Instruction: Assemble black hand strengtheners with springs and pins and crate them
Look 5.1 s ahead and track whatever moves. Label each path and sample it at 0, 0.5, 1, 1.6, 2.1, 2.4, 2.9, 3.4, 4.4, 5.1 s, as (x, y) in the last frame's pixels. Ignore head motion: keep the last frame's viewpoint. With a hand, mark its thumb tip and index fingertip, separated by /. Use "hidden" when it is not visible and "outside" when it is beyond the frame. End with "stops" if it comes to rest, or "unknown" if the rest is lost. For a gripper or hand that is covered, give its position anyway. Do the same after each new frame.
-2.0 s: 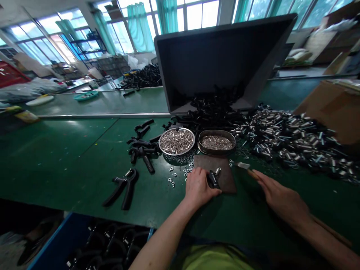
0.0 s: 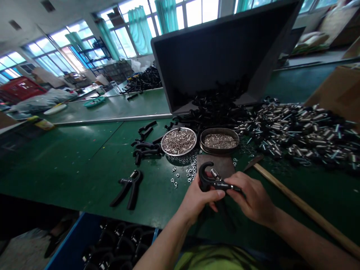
wooden-handled hammer: (292, 197) (292, 197) (292, 197) (292, 197) (292, 197) (292, 197) (292, 197) (292, 197) (292, 197) (262, 173)
black hand strengthener: (216, 186) (214, 192) (210, 190) (210, 192) (211, 197) (212, 196) (209, 184) (210, 183) (214, 182) (215, 182)
left hand: (226, 193)/(213, 178) (222, 198)/(211, 178) (216, 197)/(201, 164) (219, 202)/(202, 170) (221, 206)/(205, 175) (221, 208)/(211, 176) (187, 157)/(186, 154) (178, 147)/(178, 146) (208, 175)/(208, 176) (212, 177)/(211, 179)
right hand: (228, 189)/(223, 183) (220, 191)/(229, 193) (220, 179)/(214, 183) (211, 184)/(214, 188) (213, 188)/(213, 190) (214, 188)/(213, 189) (203, 165)/(208, 167) (177, 167)/(178, 165) (214, 165)/(212, 167) (257, 172)/(250, 164)

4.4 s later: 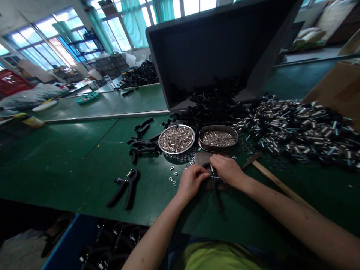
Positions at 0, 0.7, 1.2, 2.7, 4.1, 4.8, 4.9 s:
wooden-handled hammer: (284, 187) (262, 172) (273, 208) hidden (273, 172) hidden hidden
left hand: (207, 173)/(207, 174) (211, 176)/(210, 177) (203, 183)/(200, 179) unknown
right hand: (213, 163)/(211, 166) (256, 171)/(249, 162) (264, 192)/(257, 185) (234, 146)/(231, 147) (218, 160)/(217, 161) stops

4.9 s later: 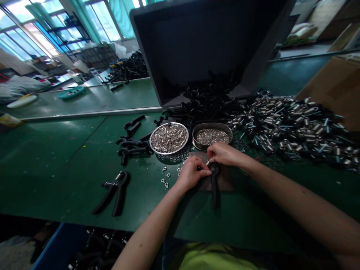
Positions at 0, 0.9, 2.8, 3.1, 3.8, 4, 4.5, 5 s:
wooden-handled hammer: hidden (260, 160) hidden (273, 177) (266, 159) stops
black hand strengthener: (210, 178) (210, 178) (115, 191) (118, 183) stops
short black plastic handle: hidden hidden hidden hidden hidden hidden (215, 111) (134, 125)
left hand: (211, 173)/(209, 171) (210, 174)/(205, 168) (108, 187)/(106, 187) (171, 136)/(171, 136) (214, 121)/(207, 119) (213, 123)/(207, 121) (210, 117)/(211, 111) (133, 127)/(131, 122)
right hand: (211, 161)/(210, 161) (256, 168)/(248, 152) unknown

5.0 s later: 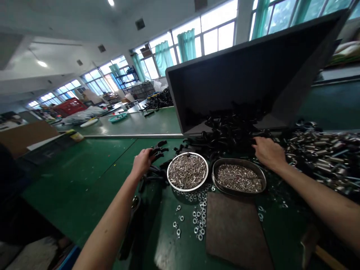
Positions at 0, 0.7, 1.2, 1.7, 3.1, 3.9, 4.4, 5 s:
straight black strengthener handle: (147, 158) (236, 233) (171, 206) (192, 220) outside (230, 266) outside (229, 265)
short black plastic handle: (156, 152) (129, 178) stops
steel spring with adjusting bolt: hidden hidden (268, 162) (264, 228) (248, 254) (241, 245) (244, 236) (239, 240)
left hand: (155, 156)/(154, 151) (257, 262)/(249, 247) (181, 204)/(180, 203) (185, 218)/(192, 215) outside/(244, 261) (245, 266)/(242, 264) (237, 237)/(249, 264) (236, 245)/(238, 264)
right hand: (253, 145)/(253, 141) (257, 182)/(252, 181) (265, 162)/(269, 162) (261, 231)/(256, 220) (245, 257)/(240, 242) (277, 199)/(279, 203) (245, 244)/(242, 248) (295, 204)/(286, 196)

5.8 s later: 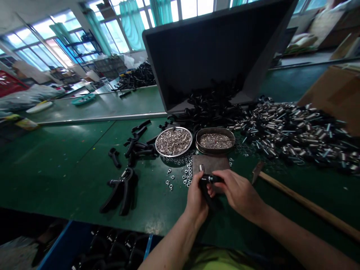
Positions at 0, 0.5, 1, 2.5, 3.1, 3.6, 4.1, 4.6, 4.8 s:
straight black strengthener handle: (206, 189) (202, 188) (199, 185) (205, 181) (204, 181) (205, 182) (206, 182) (195, 179) (197, 183)
steel spring with adjusting bolt: (201, 170) (194, 169) (192, 166) (208, 169) (209, 170) (209, 171) (209, 171) (205, 164) (198, 164)
small black adjusting knob: (217, 179) (213, 178) (208, 178) hidden hidden hidden hidden (188, 167) (190, 170)
left hand: (202, 171)/(207, 181) (198, 172)/(202, 182) (197, 170)/(200, 177) (212, 191)/(203, 174) (210, 191)/(202, 175) (212, 192)/(205, 170) (212, 193)/(207, 170) (192, 165)/(197, 166) (188, 165)/(199, 171)
right hand: (218, 180)/(212, 176) (212, 179)/(208, 179) (211, 178)/(205, 172) (178, 137)/(178, 139) (205, 168)/(206, 171) (208, 158)/(206, 160) (209, 146)/(208, 147) (214, 144)/(212, 144) (210, 166)/(211, 164)

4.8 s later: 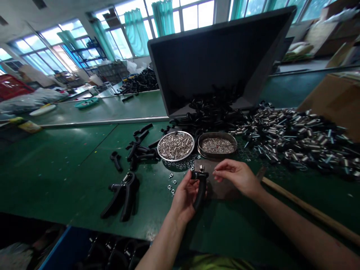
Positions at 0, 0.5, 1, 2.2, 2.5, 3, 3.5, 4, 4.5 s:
wooden-handled hammer: (298, 202) (298, 202) (298, 202) (244, 183) (265, 186) (269, 191) stops
straight black strengthener handle: (201, 189) (208, 191) (217, 188) (216, 186) (211, 179) (230, 193) (227, 194) (226, 206) (222, 204)
steel spring with adjusting bolt: (201, 169) (211, 170) (221, 176) (219, 173) (218, 172) (229, 172) (224, 171) (219, 177) (213, 181)
hooked black strengthener handle: hidden hidden hidden hidden (151, 145) (151, 143) (156, 154) (203, 185) (203, 188)
small black adjusting knob: (193, 175) (203, 179) hidden hidden hidden (239, 183) (240, 182) (240, 195) (233, 197)
left hand: (191, 170)/(203, 176) (201, 174)/(209, 174) (225, 200)/(218, 177) (222, 199)/(212, 181) (225, 189)/(208, 175) (160, 149)/(157, 144) (158, 152)/(158, 145) (228, 201)/(213, 188) (223, 203)/(203, 166)
right hand: (214, 171)/(214, 169) (214, 177)/(216, 176) (227, 179)/(224, 178) (245, 185)/(236, 177) (261, 189)/(258, 177) (228, 181)/(224, 177) (227, 177)/(222, 176) (221, 187)/(217, 189) (225, 184)/(221, 189)

